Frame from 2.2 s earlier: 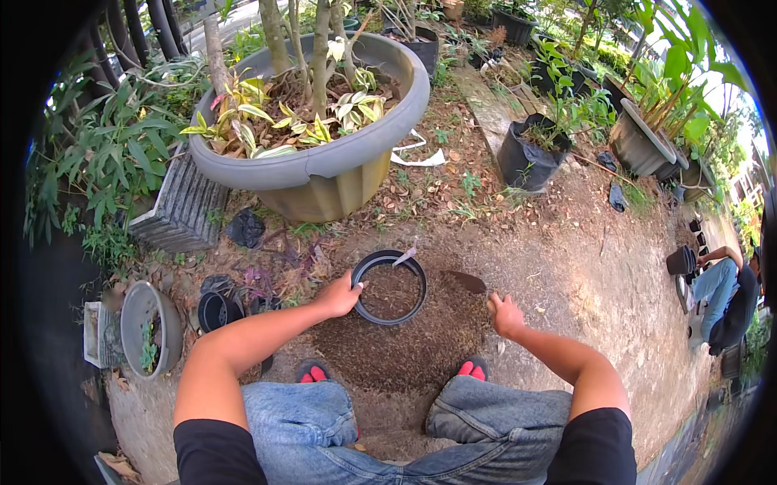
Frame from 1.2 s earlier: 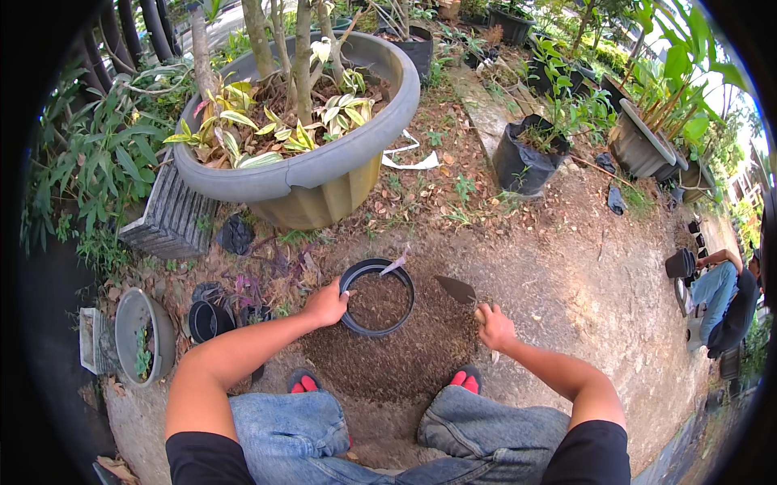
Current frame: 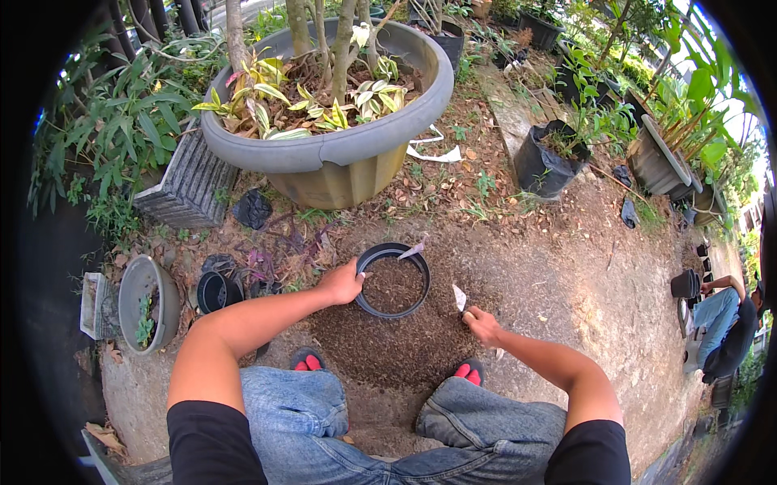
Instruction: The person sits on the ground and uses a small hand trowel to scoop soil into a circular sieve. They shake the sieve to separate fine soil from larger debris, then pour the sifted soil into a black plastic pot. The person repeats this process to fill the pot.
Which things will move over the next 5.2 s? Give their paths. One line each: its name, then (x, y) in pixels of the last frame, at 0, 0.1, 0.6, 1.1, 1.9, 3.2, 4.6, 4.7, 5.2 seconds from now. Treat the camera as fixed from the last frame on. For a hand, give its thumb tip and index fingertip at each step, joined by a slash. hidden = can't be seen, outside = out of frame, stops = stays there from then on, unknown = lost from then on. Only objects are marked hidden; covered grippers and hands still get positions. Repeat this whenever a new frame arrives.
hand trowel with wooden handle: (463, 307) (464, 307) (465, 314) (463, 305) (472, 298) (475, 291) (437, 246) (434, 249) (463, 228)
right hand: (466, 317)/(468, 316) (466, 316)/(469, 317) (472, 322)/(477, 320) (472, 316)/(478, 314) (478, 308)/(480, 303) (485, 299)/(489, 294) (453, 261)/(459, 249) (449, 263)/(455, 249) (479, 253)/(487, 239)

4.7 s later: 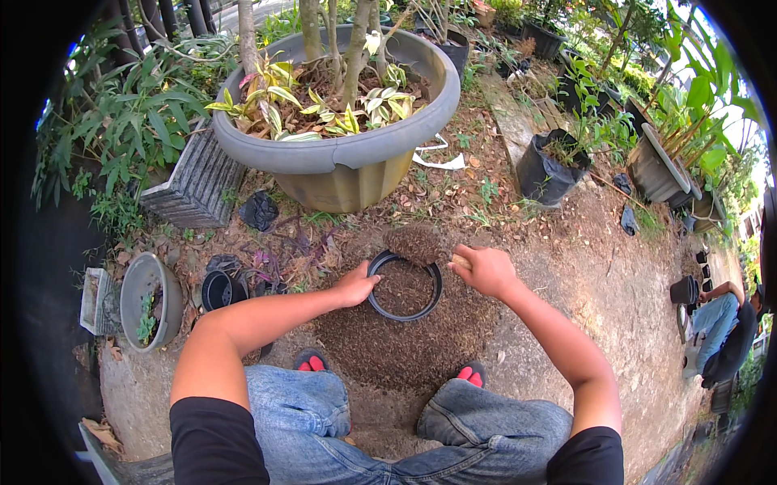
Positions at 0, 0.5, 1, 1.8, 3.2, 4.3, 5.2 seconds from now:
hand trowel with wooden handle: (437, 252) (466, 233) (486, 289) (468, 319) (474, 301) (475, 301) (451, 271)
right hand: (452, 266)/(458, 253) (481, 257)/(489, 244) (493, 303)/(502, 298) (472, 328)/(478, 329) (481, 312)/(487, 311) (485, 309)/(491, 305) (469, 288)/(476, 283)

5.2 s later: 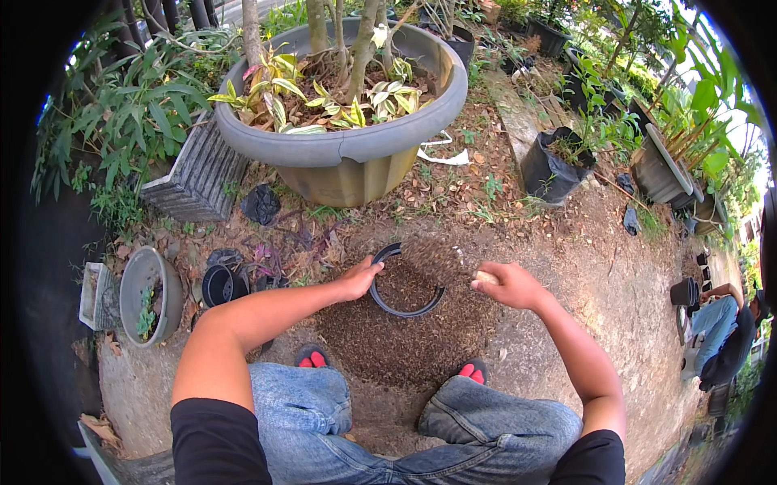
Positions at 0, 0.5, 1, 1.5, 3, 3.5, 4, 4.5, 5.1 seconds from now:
hand trowel with wooden handle: (456, 267) (435, 270) (483, 238) (496, 292) (482, 286) (455, 263) (455, 244) (470, 303) (466, 330)
left hand: (380, 262)/(373, 258) (381, 259)/(368, 259) (386, 276)/(369, 260) (381, 281)/(373, 263) (381, 279)/(372, 265) (376, 265)/(371, 264) (375, 268)/(371, 263) (390, 281)/(395, 269) (407, 292)/(407, 288)
right hand: (475, 284)/(481, 280) (463, 291)/(472, 277) (493, 264)/(499, 262) (500, 306)/(510, 302) (487, 302)/(488, 302) (470, 282)/(475, 275) (470, 273)/(479, 256) (471, 316)/(478, 314) (432, 292)/(436, 287)

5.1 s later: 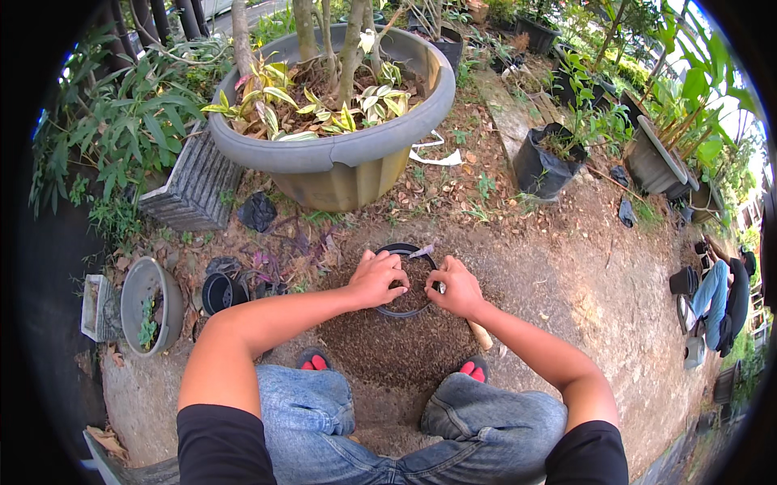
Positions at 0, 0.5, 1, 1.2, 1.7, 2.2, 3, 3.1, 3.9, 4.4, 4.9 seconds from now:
black plastic pot: (404, 281) (404, 281) (404, 281) (404, 281) (404, 281) (404, 281) (404, 281) (404, 281) (421, 277) (438, 266) (435, 263)
left hand: (404, 292)/(404, 288) (399, 276)/(399, 270) (425, 282)/(425, 278) (430, 285)/(431, 281) (387, 263)/(385, 255) (371, 282)/(380, 262) (373, 287)/(384, 266) (372, 287)/(384, 264) (393, 267)/(390, 260) (383, 240)/(385, 238) (400, 252)/(402, 247)
right hand: (429, 292)/(433, 286) (425, 288)/(430, 286) (440, 273)/(440, 274) (440, 279)/(441, 278) (466, 293)/(471, 289) (459, 296)/(469, 293) (475, 326)/(483, 320) (473, 327)/(482, 320) (451, 277)/(448, 277) (471, 259)/(463, 256) (465, 268)/(457, 265)

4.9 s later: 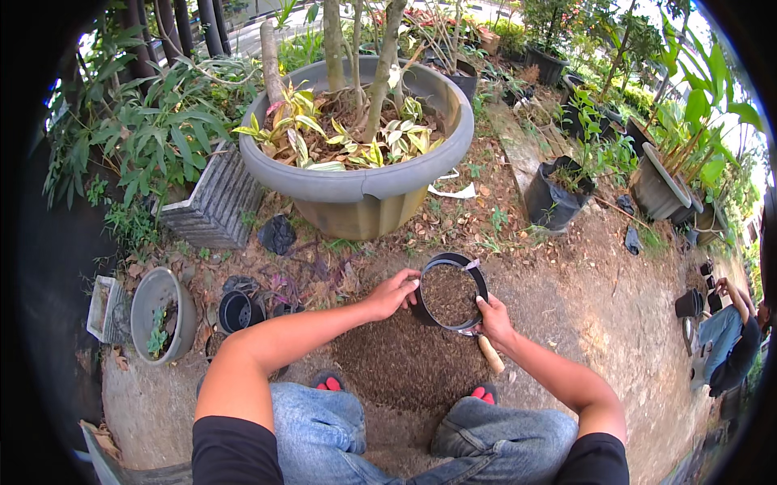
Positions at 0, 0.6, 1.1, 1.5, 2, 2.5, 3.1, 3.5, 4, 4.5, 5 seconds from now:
black plastic pot: (450, 292) (423, 323) (420, 324) (420, 325) (422, 325) (434, 305) (426, 311) (430, 313) (432, 313) (420, 310) (413, 308)
hand trowel with wooden handle: (484, 346) (484, 346) (484, 346) (484, 346) (484, 346) (484, 346) (484, 346) (484, 346) (484, 346) (484, 346) (482, 328)
left hand: (418, 282)/(419, 277) (392, 313)/(395, 299) (392, 315)/(390, 298) (393, 316)/(389, 294) (393, 315)/(391, 298) (400, 302)/(401, 292) (393, 313)/(398, 289) (398, 314)/(400, 290) (398, 314)/(400, 290) (388, 309)/(395, 290) (380, 306)/(384, 287)
right hand: (477, 297)/(470, 295) (453, 323)/(455, 310) (448, 332)/(447, 328) (446, 334)/(446, 330) (456, 312)/(462, 308) (454, 318)/(456, 308) (459, 317)/(460, 318) (461, 317)/(459, 308) (459, 314)/(460, 310) (467, 312)/(469, 309) (483, 353)/(492, 344)

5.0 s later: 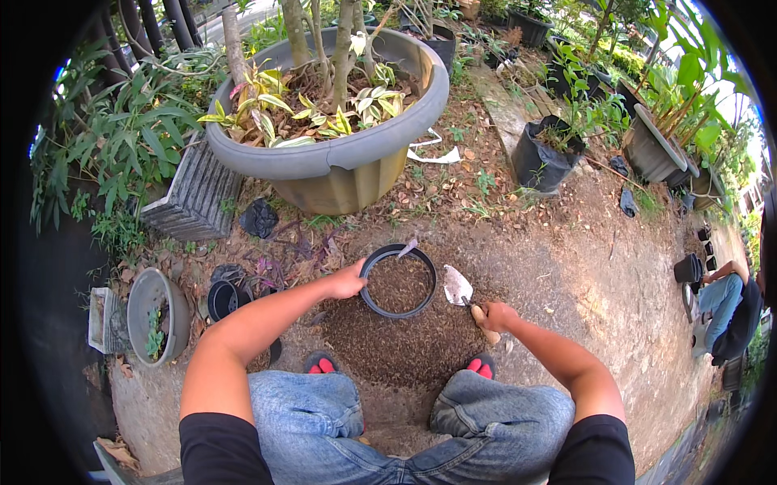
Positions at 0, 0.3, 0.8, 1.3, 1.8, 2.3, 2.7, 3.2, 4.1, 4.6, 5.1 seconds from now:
hand trowel with wooden handle: (467, 301) (472, 281) (464, 283) (472, 285) (472, 295) (475, 283) (445, 253) (452, 237) (477, 282) stops
left hand: (366, 281)/(369, 261) (363, 284)/(364, 263) (365, 282)/(361, 259) (367, 281)/(364, 258) (367, 283)/(361, 259) (366, 282)/(364, 263) (365, 276)/(368, 277) (365, 278)/(366, 278) (360, 281)/(361, 270) stops
right hand: (477, 323)/(486, 313) (492, 301)/(498, 287) (478, 305)/(478, 298) (483, 312)/(479, 307) (485, 320)/(481, 314) (488, 307)/(485, 299) (479, 287)/(473, 274) (489, 272)/(486, 255) (483, 313)/(484, 299) (490, 318)/(489, 302) (485, 307)/(487, 296)

